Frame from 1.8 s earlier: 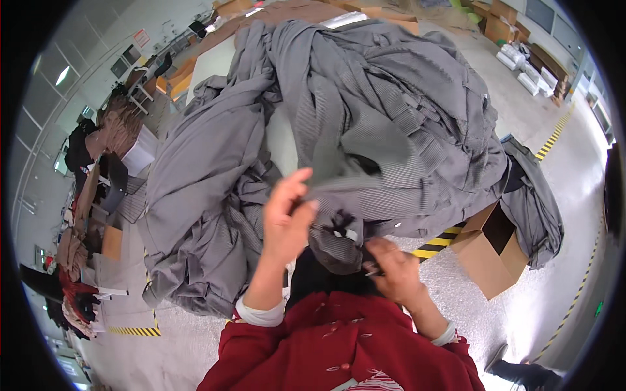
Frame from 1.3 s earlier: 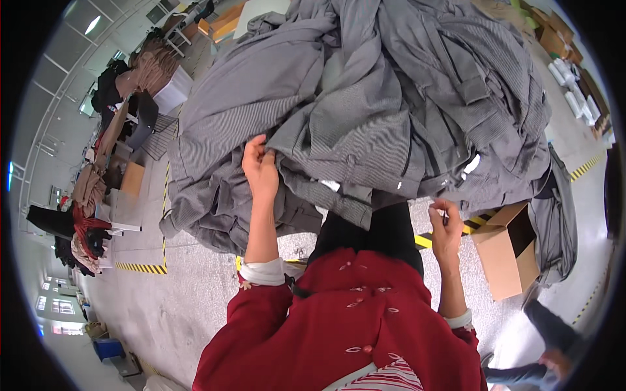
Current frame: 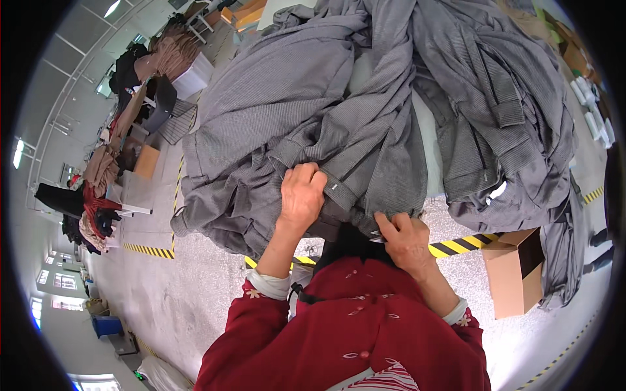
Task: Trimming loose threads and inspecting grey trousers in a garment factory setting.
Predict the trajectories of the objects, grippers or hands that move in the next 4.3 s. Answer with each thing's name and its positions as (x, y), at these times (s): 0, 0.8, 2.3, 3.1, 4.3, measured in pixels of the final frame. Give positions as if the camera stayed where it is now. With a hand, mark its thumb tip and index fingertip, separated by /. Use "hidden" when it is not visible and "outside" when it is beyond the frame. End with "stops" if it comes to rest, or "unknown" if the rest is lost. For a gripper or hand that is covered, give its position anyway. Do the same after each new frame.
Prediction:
grey checked trousers: (367, 156) (367, 146) (365, 134) stops
black thread snips: (378, 238) hidden (428, 140) (429, 149) (424, 146)
left hand: (317, 183)/(319, 181) (395, 150)/(385, 123) (390, 145)/(394, 126) (395, 138)/(396, 136) (398, 147)/(392, 129)
right hand: (387, 229)/(380, 217) (394, 223)/(392, 208) (414, 144)/(415, 147) (419, 151)/(424, 143) (413, 147)/(411, 148)

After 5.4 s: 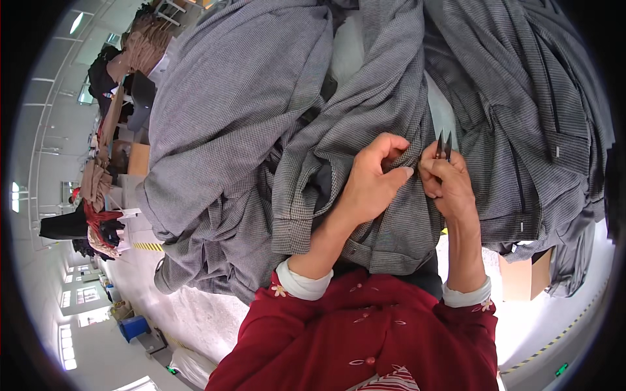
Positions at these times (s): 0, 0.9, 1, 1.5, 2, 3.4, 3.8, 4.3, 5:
grey checked trousers: (362, 147) (369, 138) (370, 137) (365, 136) (364, 170) (369, 192) (370, 196) (369, 195) (360, 198)
black thread snips: (443, 150) (442, 182) (427, 175) (420, 169) hidden (453, 257) (453, 254) (454, 254) (435, 267)
left hand: (407, 171)/(403, 152) (411, 173)/(409, 168) (412, 174)/(409, 169) (412, 168)/(408, 165) (372, 300)/(381, 291) (390, 258)/(382, 256) (374, 255)/(372, 261) (315, 293)/(317, 289) (307, 381)/(308, 378)
right hand: (427, 161)/(428, 164) (430, 188)/(437, 169) (426, 187)/(432, 172) (420, 179)/(426, 169) (448, 207)/(449, 191) (439, 255)/(443, 258) (440, 254)/(443, 255) (444, 254)/(445, 254) (424, 264)/(422, 256)

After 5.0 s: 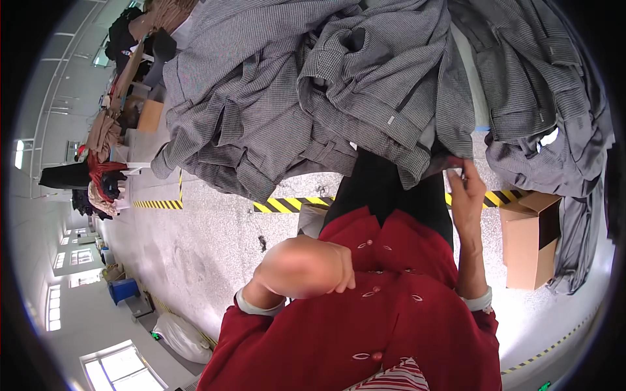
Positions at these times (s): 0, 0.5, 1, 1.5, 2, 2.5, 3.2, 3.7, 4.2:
grey checked trousers: (391, 83) (395, 88) (395, 88) (395, 88) (414, 85) (420, 85) (418, 86) (415, 75) (416, 68)
black thread snips: (463, 176) (433, 189) (451, 207) (454, 222) (523, 233) (495, 216) (460, 196) (461, 196) (457, 187)
left hand: (320, 285)/(319, 286) (379, 316)/(371, 310) (394, 236)/(395, 239) (431, 181)/(429, 146) (422, 169)/(442, 161) (451, 195)/(443, 198) (451, 193)/(448, 200) stops
right hand: (451, 172)/(449, 163) (415, 190)/(413, 194) (434, 205)/(430, 208) (438, 217)/(437, 213) (510, 230)/(506, 227) (462, 253)/(464, 244) (458, 206)/(467, 190) (462, 204)/(468, 191) (456, 193)/(464, 195)

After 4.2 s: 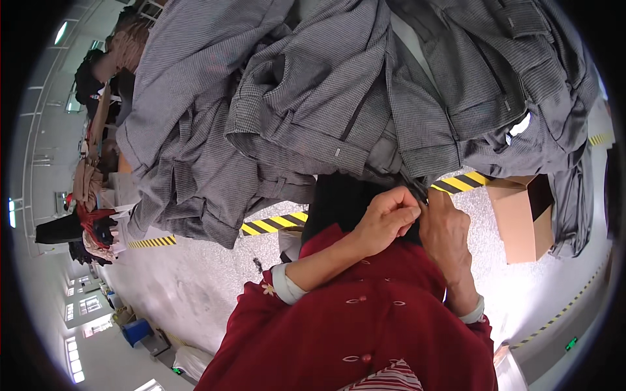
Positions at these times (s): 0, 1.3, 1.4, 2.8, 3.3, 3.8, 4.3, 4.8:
grey checked trousers: (352, 88) (357, 83) (357, 82) (352, 80) (323, 81) (326, 79) (351, 91) (358, 83)
black thread snips: (424, 198) (504, 190) (504, 189) (490, 178) (451, 210) (409, 131) (407, 134) (405, 137)
left hand: (418, 211)/(413, 216) (371, 182)/(372, 166) (378, 180)/(377, 162) (382, 100)/(381, 115) (297, 169)/(284, 165) (278, 161)/(271, 137) (312, 194)/(311, 178) (306, 71)/(304, 77)
right hand: (423, 205)/(432, 205) (485, 184)/(489, 192) (484, 185)/(490, 193) (488, 177)/(489, 193) (440, 214)/(441, 199) (411, 131)/(402, 102) (408, 116)/(412, 107) (388, 135)/(391, 126)

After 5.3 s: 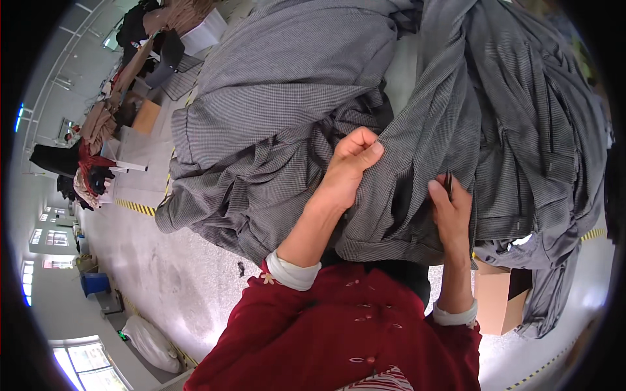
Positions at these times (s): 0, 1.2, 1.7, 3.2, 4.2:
grey checked trousers: (416, 166) (411, 180) (413, 170) (419, 185) (416, 184)
black thread snips: (448, 186) (423, 286) (432, 256) hidden (415, 246)
left hand: (381, 144)/(381, 149) (356, 263)/(356, 255) (389, 247)/(394, 237) (411, 255)/(413, 252) (404, 244)/(401, 244)
right hand: (436, 186)/(433, 188) (409, 287)/(408, 288) (420, 252)/(420, 249) (417, 260)/(420, 260) (417, 256)/(426, 250)

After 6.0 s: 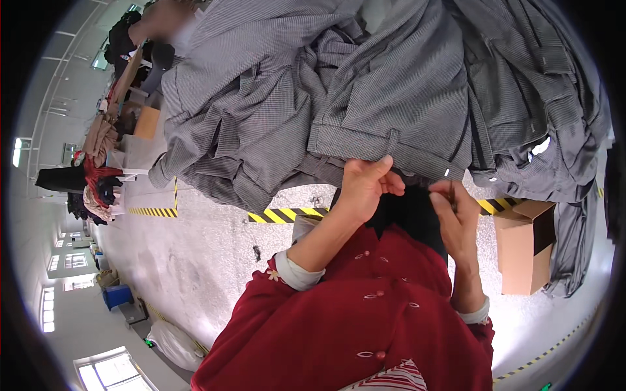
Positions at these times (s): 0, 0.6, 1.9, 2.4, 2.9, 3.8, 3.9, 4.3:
grey checked trousers: (401, 93) (404, 99) (404, 105) (404, 102) (411, 99) (404, 94) (407, 95) (447, 95)
black thread snips: (452, 198) (449, 182) (405, 188) (412, 191) (468, 192) (443, 185) (482, 180) (545, 183)
left hand: (388, 157)/(392, 177) (394, 167)/(402, 189) (400, 196)/(397, 204) (399, 215)/(392, 219) (389, 161)/(394, 178) (410, 173)/(413, 188) (408, 175)/(411, 175) (408, 193)/(411, 181)
right hand: (437, 197)/(436, 185) (428, 184)/(431, 188) (405, 198)/(414, 187) (410, 203)/(418, 193) (460, 192)/(461, 196) (451, 186)/(446, 161) (480, 181)/(477, 160) (531, 174)/(534, 162)

